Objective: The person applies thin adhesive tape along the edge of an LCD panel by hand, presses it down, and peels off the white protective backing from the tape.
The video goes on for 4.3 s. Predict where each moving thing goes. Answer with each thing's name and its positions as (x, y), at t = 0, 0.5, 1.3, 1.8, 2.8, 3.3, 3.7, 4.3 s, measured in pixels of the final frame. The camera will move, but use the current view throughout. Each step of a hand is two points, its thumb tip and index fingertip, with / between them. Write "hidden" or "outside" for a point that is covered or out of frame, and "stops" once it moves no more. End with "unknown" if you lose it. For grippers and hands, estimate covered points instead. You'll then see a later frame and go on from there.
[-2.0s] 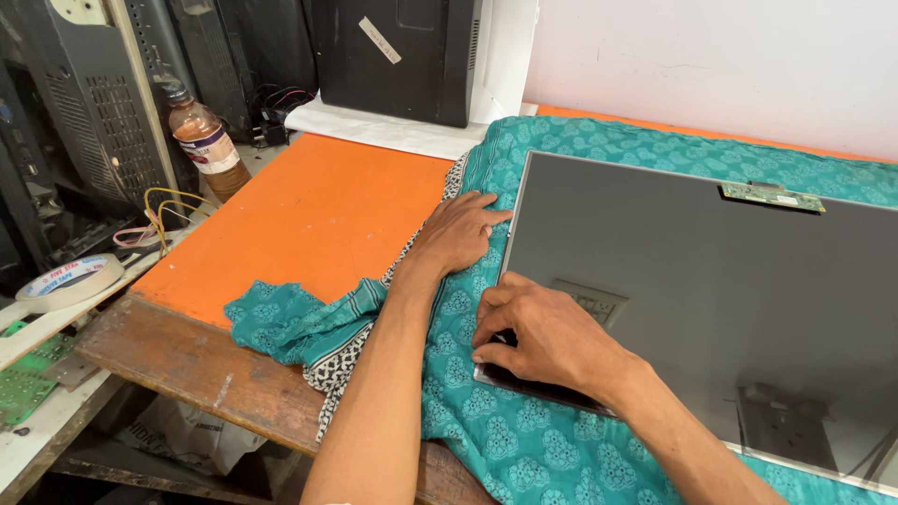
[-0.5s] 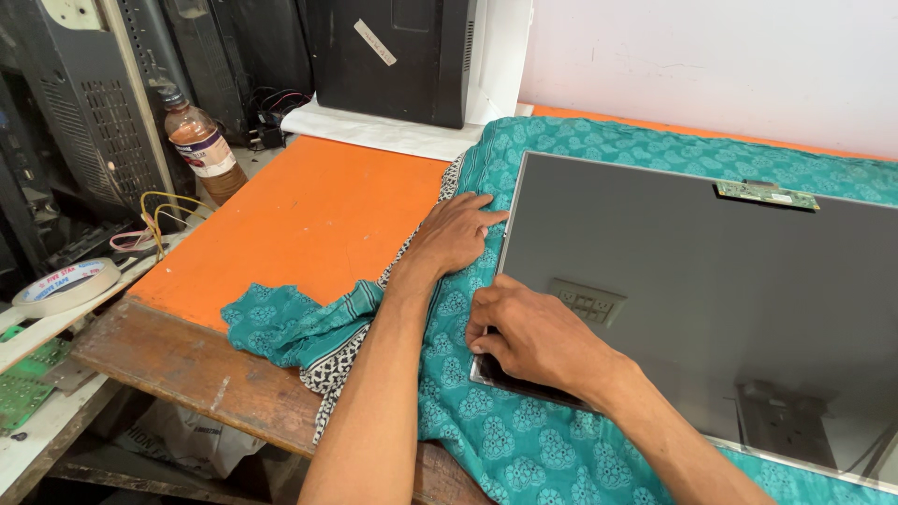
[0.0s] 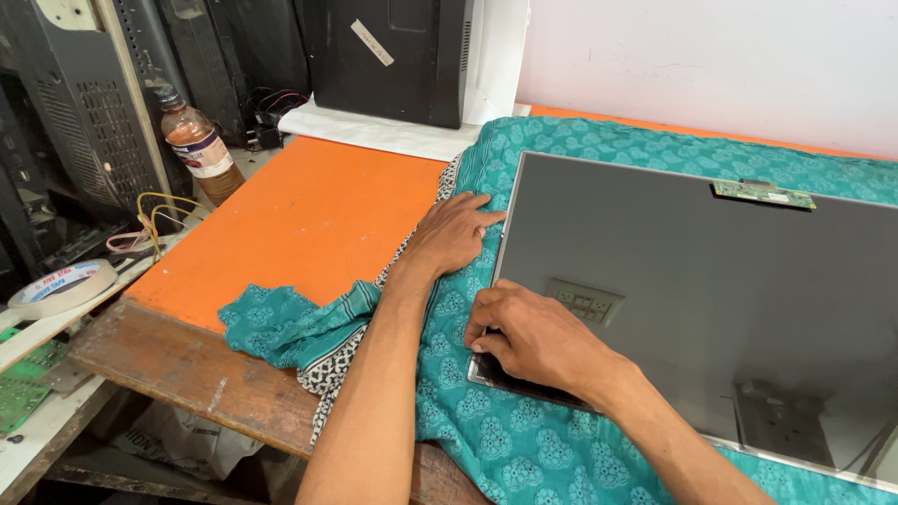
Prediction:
left hand: (476, 227)/(504, 215) (477, 227)/(504, 214) (476, 226)/(504, 214) (475, 228)/(505, 214) (473, 246)/(482, 215) (462, 339)/(461, 324) (474, 340)/(468, 329) (474, 328)/(471, 323)
right hand: (481, 344)/(477, 347) (477, 358)/(478, 359) (482, 352)/(484, 355) (478, 360)/(483, 349) (482, 330)/(489, 331) (486, 327)/(495, 325) (489, 323)/(494, 321) (492, 301)/(483, 297)

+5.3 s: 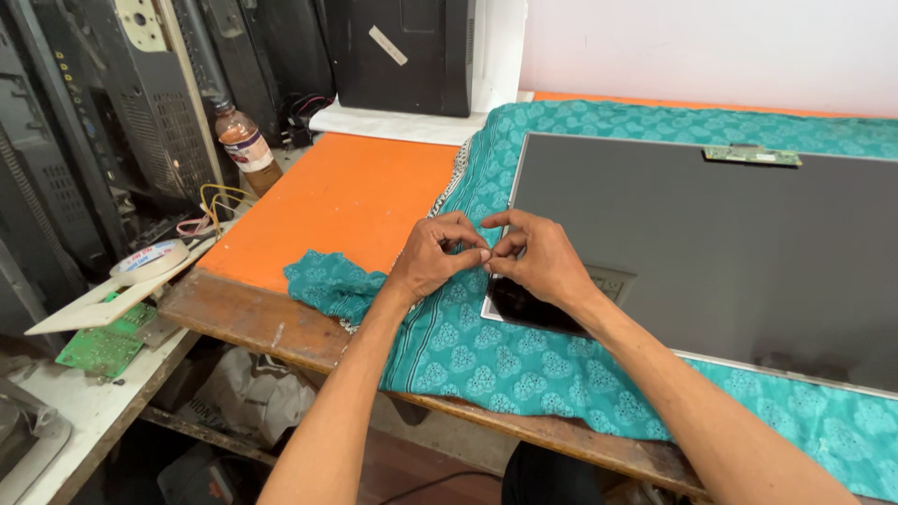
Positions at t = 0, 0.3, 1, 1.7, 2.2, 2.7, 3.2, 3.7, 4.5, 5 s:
left hand: (487, 257)/(484, 255) (479, 259)/(483, 248) (484, 278)/(481, 272) (481, 262)/(478, 259) (475, 263)/(482, 255) (485, 277)/(479, 268) (483, 264)/(477, 261) (482, 258)/(482, 254) (488, 261)/(478, 255) (485, 253)/(481, 249)
right hand: (486, 260)/(485, 224) (490, 255)/(488, 219) (490, 247)/(486, 219) (494, 273)/(494, 261) (491, 268)/(497, 270) (490, 260)/(496, 258) (500, 265)/(498, 254) (494, 266)/(497, 262) (496, 252)/(494, 244) (490, 258)/(498, 256)

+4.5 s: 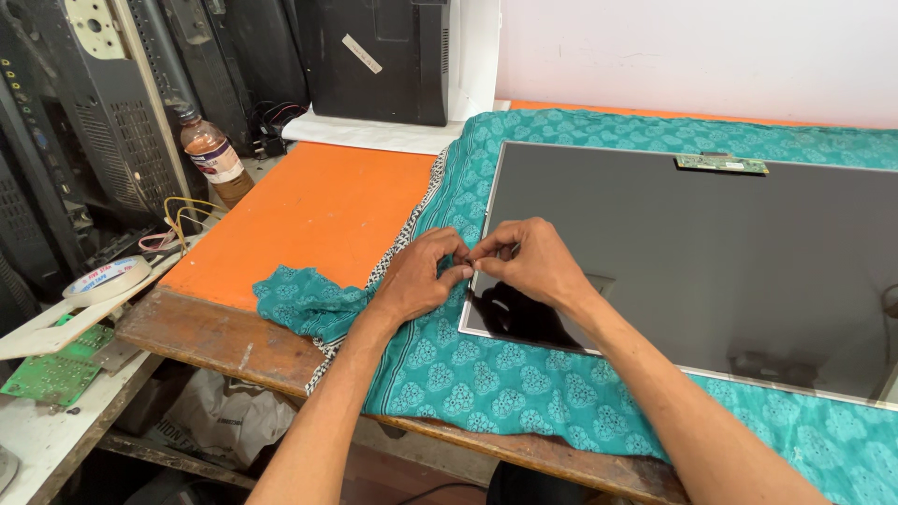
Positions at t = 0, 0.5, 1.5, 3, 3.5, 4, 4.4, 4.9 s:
left hand: (471, 273)/(461, 267) (468, 265)/(464, 261) (471, 267)/(461, 262) (471, 263)/(465, 259) (474, 257)/(471, 255) (471, 266)/(470, 256) (472, 258)/(464, 253) (472, 252)/(469, 248)

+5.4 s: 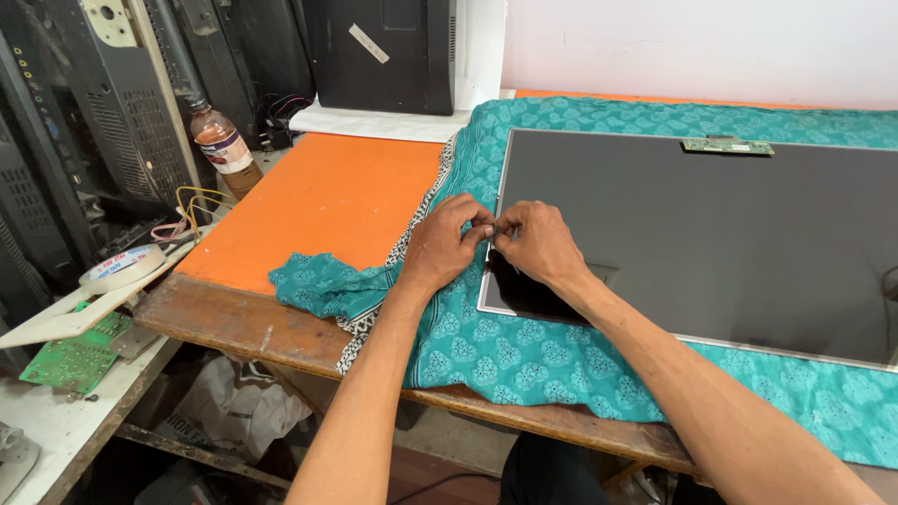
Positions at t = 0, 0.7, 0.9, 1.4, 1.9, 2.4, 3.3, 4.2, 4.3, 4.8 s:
thin adhesive tape strip: (492, 234) (492, 235) (495, 230) (497, 226) (490, 227) (495, 224) (493, 217) (497, 212) stops
left hand: (490, 230)/(485, 227) (491, 234)/(483, 228) (492, 231)/(485, 228) (494, 224)/(489, 220) (492, 232)/(485, 222) (493, 223)/(486, 219) (487, 227)/(487, 217) (493, 207)/(493, 206) (495, 204)/(494, 204) (488, 210)/(491, 199)
right hand: (498, 238)/(500, 231) (497, 230)/(499, 226) (511, 222)/(501, 213) (500, 228)/(503, 222) (496, 222)/(499, 216) (505, 226)/(501, 214) (500, 213)/(498, 208) (495, 225)/(500, 212) (498, 215)/(498, 206) (504, 210)/(505, 207)

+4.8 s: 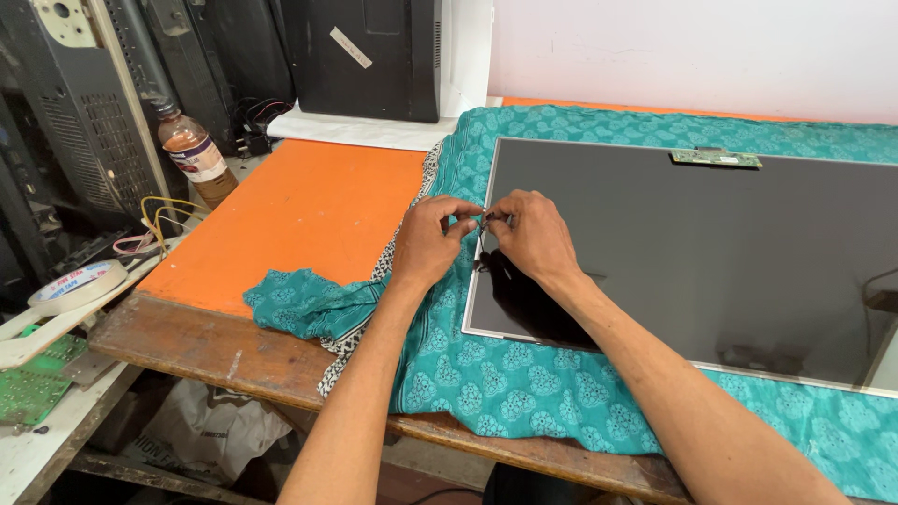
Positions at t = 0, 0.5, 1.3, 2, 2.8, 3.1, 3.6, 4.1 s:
left hand: (475, 224)/(478, 212) (474, 247)/(480, 221) (473, 221)/(474, 214) (483, 220)/(479, 215) (486, 209)/(488, 199) (479, 212)/(490, 201) (474, 221)/(478, 206) (480, 227)/(477, 223)
right hand: (492, 224)/(493, 220) (487, 219)/(491, 219) (486, 218)/(487, 213) (492, 206)/(488, 201) (487, 213)/(488, 198) (489, 210)/(488, 181) (496, 206)/(491, 194) (498, 202)/(491, 194)

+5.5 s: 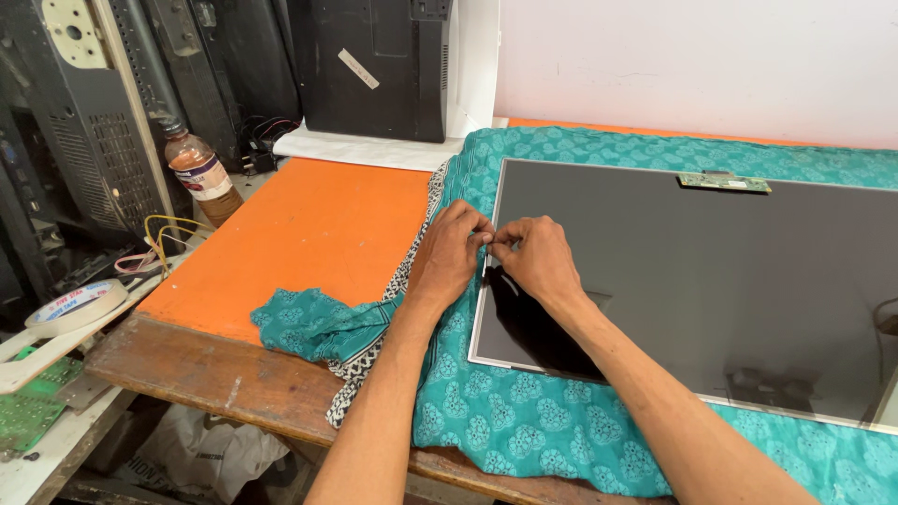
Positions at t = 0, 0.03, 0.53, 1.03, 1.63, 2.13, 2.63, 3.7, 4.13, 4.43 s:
thin adhesive tape strip: (491, 241) (491, 242) (491, 239) (491, 239) (490, 240) (493, 233) (489, 236) (489, 228) (354, 246) (263, 258)
left hand: (487, 234)/(483, 235) (486, 233)/(483, 234) (484, 244)/(486, 227) (489, 246)/(485, 242) (486, 237)/(482, 239) (490, 233)/(486, 229) (486, 247)/(486, 238) (484, 231)/(489, 220) (294, 197)/(336, 220) (287, 212)/(281, 199)
right hand: (492, 245)/(495, 238) (491, 244)/(494, 237) (495, 242)/(501, 239) (499, 236)/(500, 234) (493, 245)/(497, 238) (494, 238)/(498, 235) (498, 229)/(498, 224) (486, 232)/(476, 240) (518, 212)/(514, 214) (524, 210)/(520, 210)

